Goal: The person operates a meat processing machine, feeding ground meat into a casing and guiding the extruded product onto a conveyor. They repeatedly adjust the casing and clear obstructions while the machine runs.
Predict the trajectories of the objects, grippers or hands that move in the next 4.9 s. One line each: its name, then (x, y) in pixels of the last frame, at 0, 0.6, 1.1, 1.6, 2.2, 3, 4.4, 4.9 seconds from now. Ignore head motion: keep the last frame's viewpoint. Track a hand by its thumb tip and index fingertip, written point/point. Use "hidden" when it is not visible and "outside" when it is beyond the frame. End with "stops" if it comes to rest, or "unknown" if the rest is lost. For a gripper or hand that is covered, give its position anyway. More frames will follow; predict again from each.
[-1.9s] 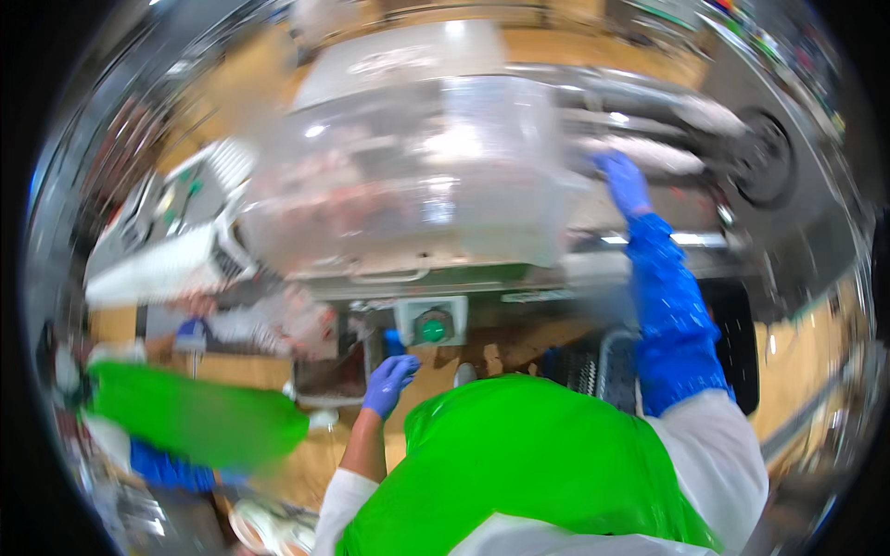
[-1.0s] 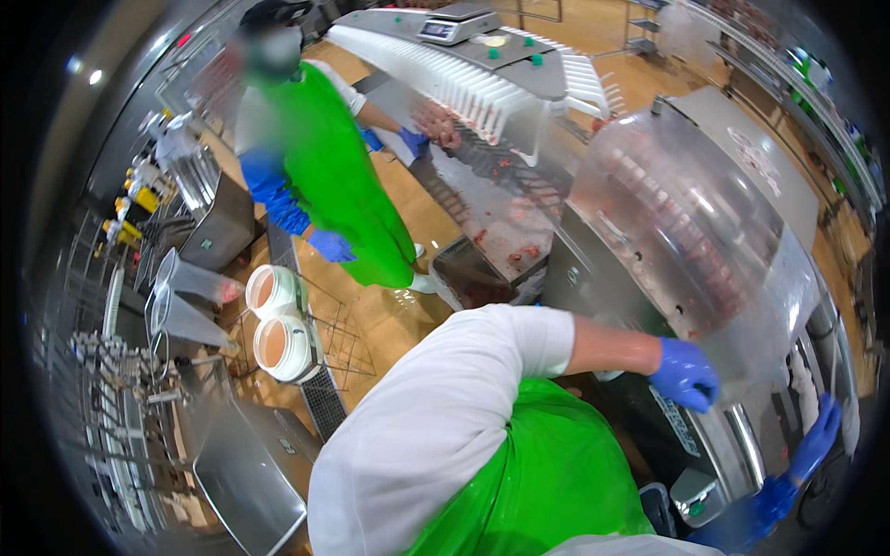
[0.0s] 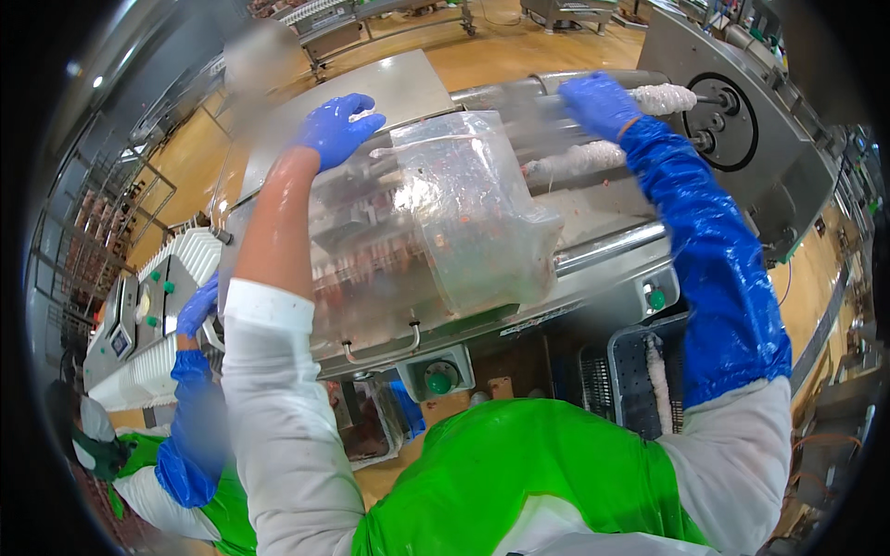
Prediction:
long bunched white sausage casing: (584, 160) (584, 160) (609, 155) (622, 152) (608, 156) (617, 156) (603, 157) (602, 158)
left hand: (374, 119)/(364, 106) (547, 210)/(555, 189) (566, 152)/(533, 156) (537, 194)/(527, 199) (544, 181)/(527, 183) (532, 219)/(525, 204) (555, 149)/(542, 157) (554, 149)/(543, 150)
right hand: (570, 115)/(566, 93) (555, 187)/(549, 186) (522, 164)/(515, 166) (546, 204)/(545, 206) (523, 172)/(515, 176) (537, 185)/(524, 199) (519, 173)/(509, 171) (512, 174)/(502, 170)

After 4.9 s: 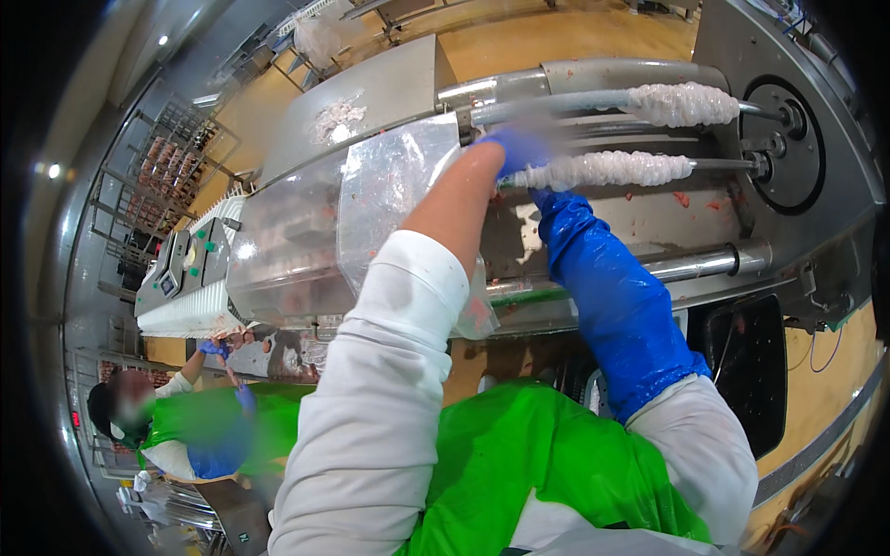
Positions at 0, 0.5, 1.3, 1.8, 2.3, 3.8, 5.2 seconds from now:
long bunched white sausage casing: (615, 170) (619, 168) (622, 169) (618, 168) (617, 169) (671, 164) (650, 167)
left hand: (544, 156)/(539, 155) (513, 220)/(511, 217) (546, 144)/(551, 151) (508, 338)/(522, 313) (555, 164)/(543, 142) (502, 193)/(499, 179) (476, 187)/(472, 181)
right hand: (518, 174)/(511, 167) (526, 196)/(512, 198) (513, 163)/(513, 154) (538, 209)/(515, 217) (525, 175)/(517, 171) (577, 164)/(576, 153) (553, 184)/(545, 185)

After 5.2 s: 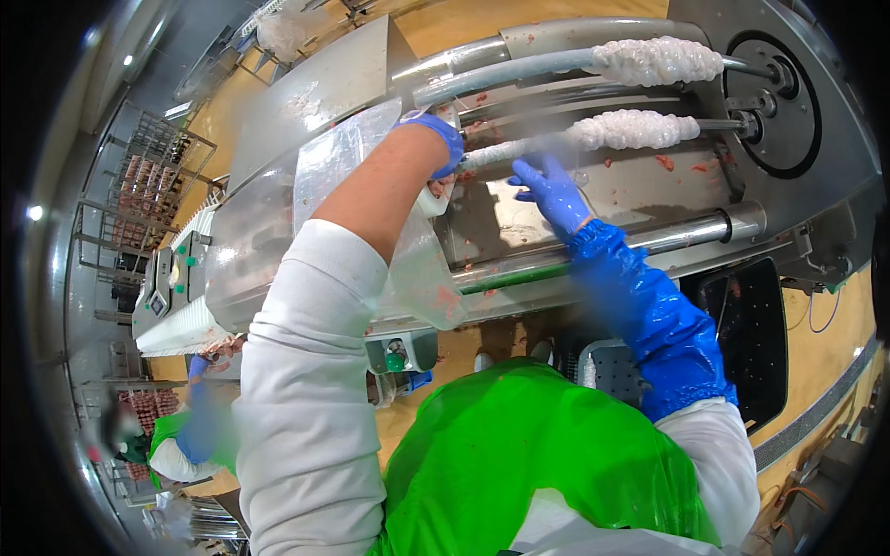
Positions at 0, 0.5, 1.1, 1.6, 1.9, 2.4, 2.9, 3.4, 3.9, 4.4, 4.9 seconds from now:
long bunched white sausage casing: (629, 131) (625, 130) (634, 130) (631, 128) (631, 128) (631, 128) (631, 128) (631, 128) (631, 128) (667, 63) (668, 63)
left hand: (439, 170)/(435, 163) (440, 165)/(452, 142) (419, 294)/(443, 273) (400, 361)/(415, 366) (392, 355)/(417, 361) (391, 361)/(414, 364) (393, 360)/(417, 360) (396, 363)/(417, 368) (516, 96)/(505, 50) (548, 65)/(538, 83) (477, 232)/(465, 217)
right hand: (521, 158)/(513, 160) (454, 159)/(446, 176) (679, 188)/(687, 189) (658, 316)/(691, 293) (653, 322)/(670, 301) (650, 328)/(672, 303) (650, 328)/(673, 301) (649, 328)/(676, 291) (644, 171)/(650, 140) (483, 102)/(487, 103) (578, 97)/(538, 93)

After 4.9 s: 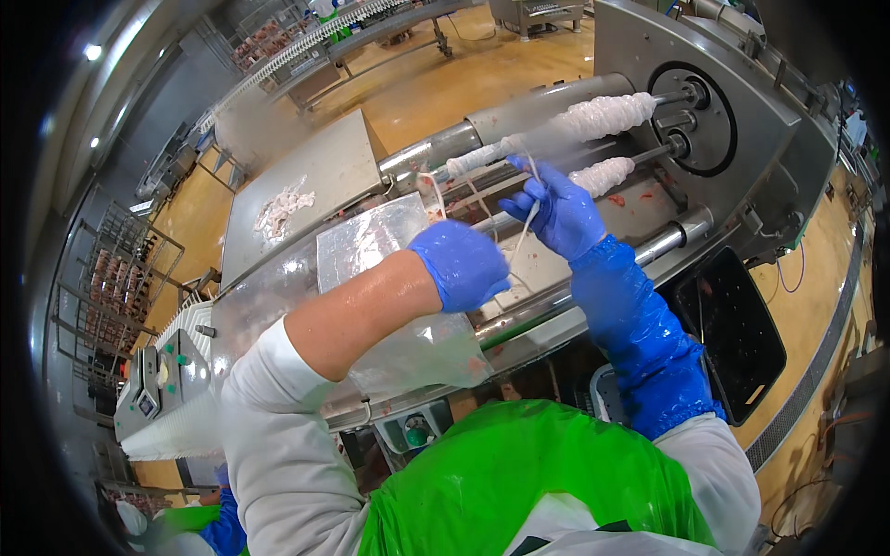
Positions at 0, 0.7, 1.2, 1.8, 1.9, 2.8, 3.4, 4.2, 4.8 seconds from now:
left hand: (493, 286)/(478, 277) (492, 129)/(474, 148) (437, 282)/(420, 277) (474, 124)/(459, 141) (448, 141)/(428, 152) (492, 112)/(471, 128) (475, 125)/(479, 123) (469, 185)/(469, 179) (498, 179)/(478, 185)
right hand: (548, 163)/(518, 166) (460, 207)/(452, 206) (501, 198)/(484, 203) (466, 198)/(461, 193) (493, 191)/(496, 178) (505, 205)/(495, 202) (512, 182)/(497, 185) (522, 194)/(512, 189) (555, 177)/(546, 167)

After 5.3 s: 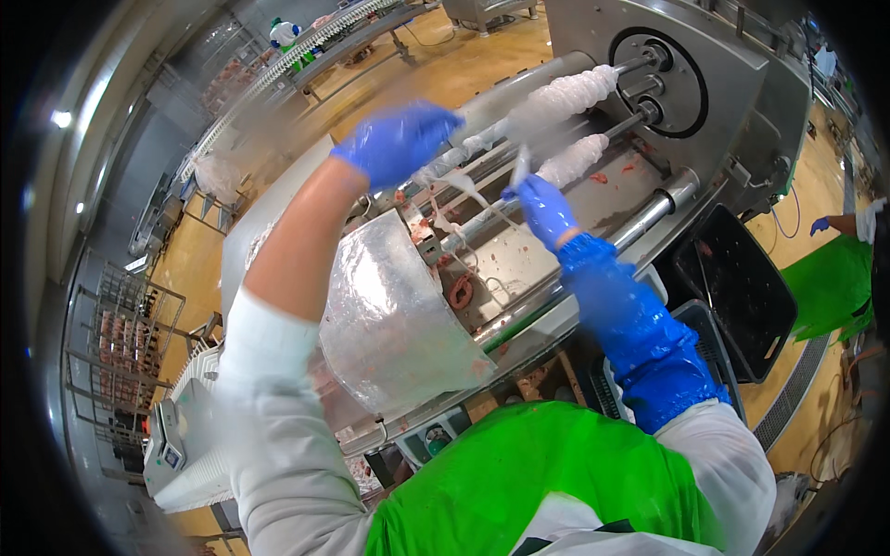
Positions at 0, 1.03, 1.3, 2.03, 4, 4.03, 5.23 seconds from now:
left hand: (455, 134)/(458, 126) (507, 172)/(499, 169) (504, 102)/(500, 113) (369, 229)/(337, 217) (496, 203)/(490, 198) (489, 189)/(486, 182) (300, 235)/(291, 244)
right hand: (521, 181)/(509, 188) (538, 166)/(527, 171) (467, 146)/(460, 146) (505, 190)/(513, 184) (528, 149)/(513, 151) (519, 153)/(507, 154) (491, 176)/(471, 174)

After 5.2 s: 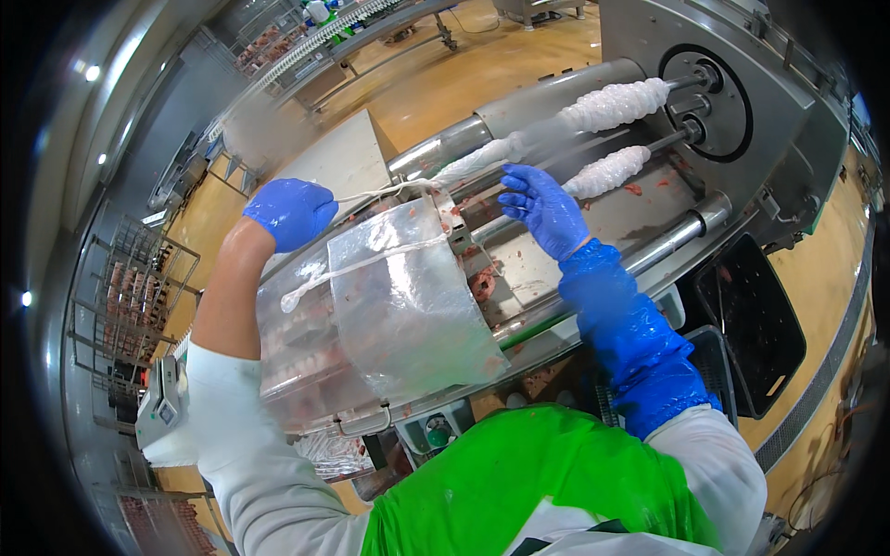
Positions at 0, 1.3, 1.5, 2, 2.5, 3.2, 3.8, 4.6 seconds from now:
long bunched white sausage casing: (612, 107) (609, 108) (609, 108) (595, 113) (587, 116) (597, 113) (597, 113) (612, 107)
thin white strand of casing: (373, 259) (356, 292) (351, 280) (308, 262) (282, 310) (271, 287) (216, 157) hidden
left hand: (329, 209)/(318, 217) (319, 354)/(308, 362) (291, 298)/(285, 304) (165, 325)/(165, 330) (129, 339)/(132, 337) (266, 283)/(269, 268) (160, 121)/(162, 125) (491, 165)/(486, 147)
right hand: (531, 173)/(511, 169) (487, 245)/(466, 211) (438, 237)/(430, 204) (510, 237)/(499, 225) (369, 270)/(340, 223) (241, 226)/(247, 223) (442, 192)/(428, 173) (513, 159)/(505, 139)

